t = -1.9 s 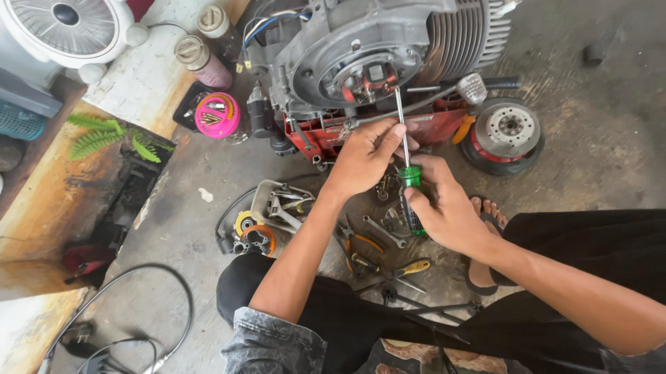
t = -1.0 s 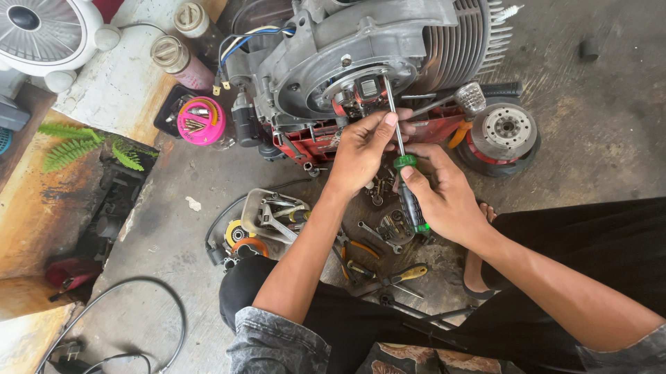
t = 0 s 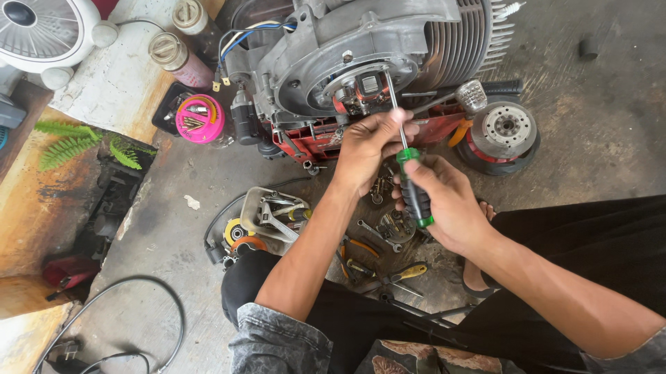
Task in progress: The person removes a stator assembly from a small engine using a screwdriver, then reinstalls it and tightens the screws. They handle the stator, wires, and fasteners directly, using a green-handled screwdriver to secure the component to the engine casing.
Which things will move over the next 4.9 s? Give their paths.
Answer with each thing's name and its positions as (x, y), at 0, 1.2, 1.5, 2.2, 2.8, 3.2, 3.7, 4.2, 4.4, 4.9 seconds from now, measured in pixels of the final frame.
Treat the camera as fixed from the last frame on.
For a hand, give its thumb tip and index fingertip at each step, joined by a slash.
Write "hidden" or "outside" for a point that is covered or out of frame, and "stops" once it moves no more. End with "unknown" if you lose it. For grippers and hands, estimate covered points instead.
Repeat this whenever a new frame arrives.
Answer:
left hand: (401, 112)/(408, 114) (332, 92)/(377, 103) stops
right hand: (408, 166)/(403, 163) (414, 166)/(408, 169) (403, 175)/(410, 166) (409, 175)/(400, 173) (418, 165)/(395, 180) (428, 162)/(392, 169) (422, 165)/(396, 174) (422, 164)/(402, 172) (427, 156)/(392, 165) (422, 162)/(395, 175)

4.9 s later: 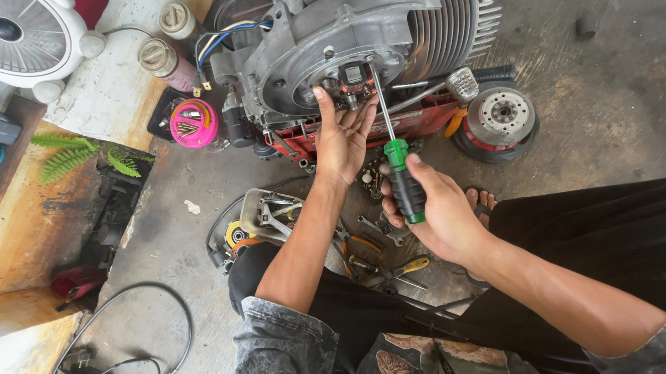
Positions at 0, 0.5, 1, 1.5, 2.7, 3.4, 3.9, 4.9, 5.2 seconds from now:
left hand: (315, 87)/(360, 96) (315, 87)/(361, 95) (315, 88)/(361, 98) (316, 88)/(361, 99) (316, 87)/(360, 96) (316, 88)/(360, 97) (314, 88)/(361, 98) (315, 91)/(252, 78) (310, 90)/(258, 82)
right hand: (409, 156)/(384, 170) (399, 165)/(395, 162) (413, 155)/(389, 164) (415, 158)/(398, 168) (410, 163)/(397, 166) (412, 149)/(385, 172) (406, 153)/(385, 170) (406, 151)/(387, 161) (402, 149)/(382, 159)

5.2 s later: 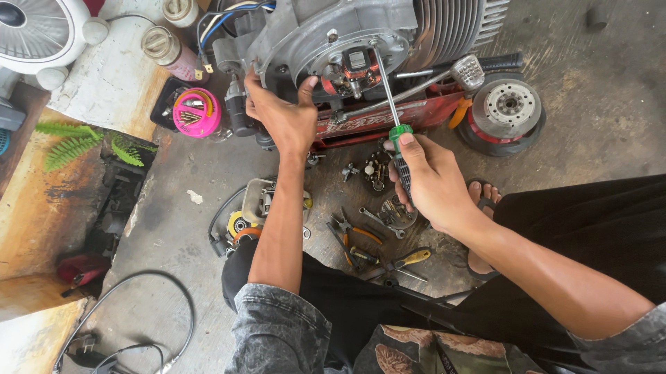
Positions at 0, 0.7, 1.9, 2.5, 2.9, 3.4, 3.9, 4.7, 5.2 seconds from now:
green-handled screwdriver: (401, 133) (401, 132) (455, 166) (462, 164) (460, 165) (456, 168) (435, 193) (432, 191) (426, 193)
small dark screw with washer: hidden hidden hidden hidden hidden (399, 163) (413, 209) (406, 220) (401, 214)
left hand: (314, 76)/(260, 68) (313, 76)/(268, 79) (374, 174)/(375, 169) (387, 166)/(385, 162) (382, 161)/(382, 162) (400, 170)/(401, 159) (407, 217)/(409, 202) (408, 227)/(406, 216) (402, 222)/(397, 206)
right hand: (405, 135)/(385, 147) (411, 128)/(390, 160) (457, 182)/(470, 178) (466, 178)/(479, 173) (465, 179)/(475, 172) (458, 191)/(455, 170) (424, 213)/(419, 202) (412, 222)/(404, 213) (408, 222)/(402, 210)

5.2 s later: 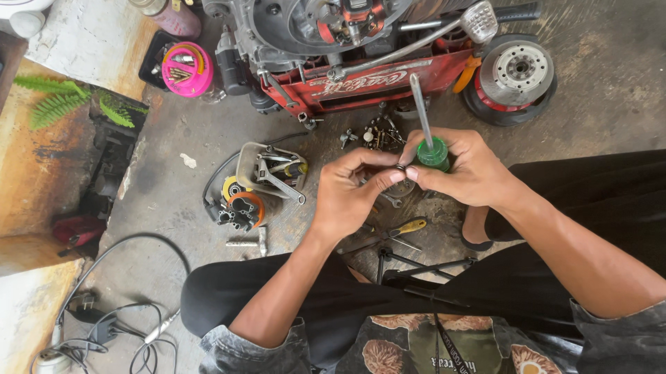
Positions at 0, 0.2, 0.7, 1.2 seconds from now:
green-handled screwdriver: (430, 145) (418, 140) (342, 202) (339, 188)
small dark screw with washer: (403, 168) (377, 149) (275, 154) (281, 170)
left hand: (403, 176)/(398, 160) (378, 160)/(375, 143) (276, 166)/(273, 157) (273, 170)/(267, 158)
right hand: (410, 176)/(403, 164) (406, 167)/(391, 152) (338, 212)/(344, 194) (342, 204)/(340, 189)

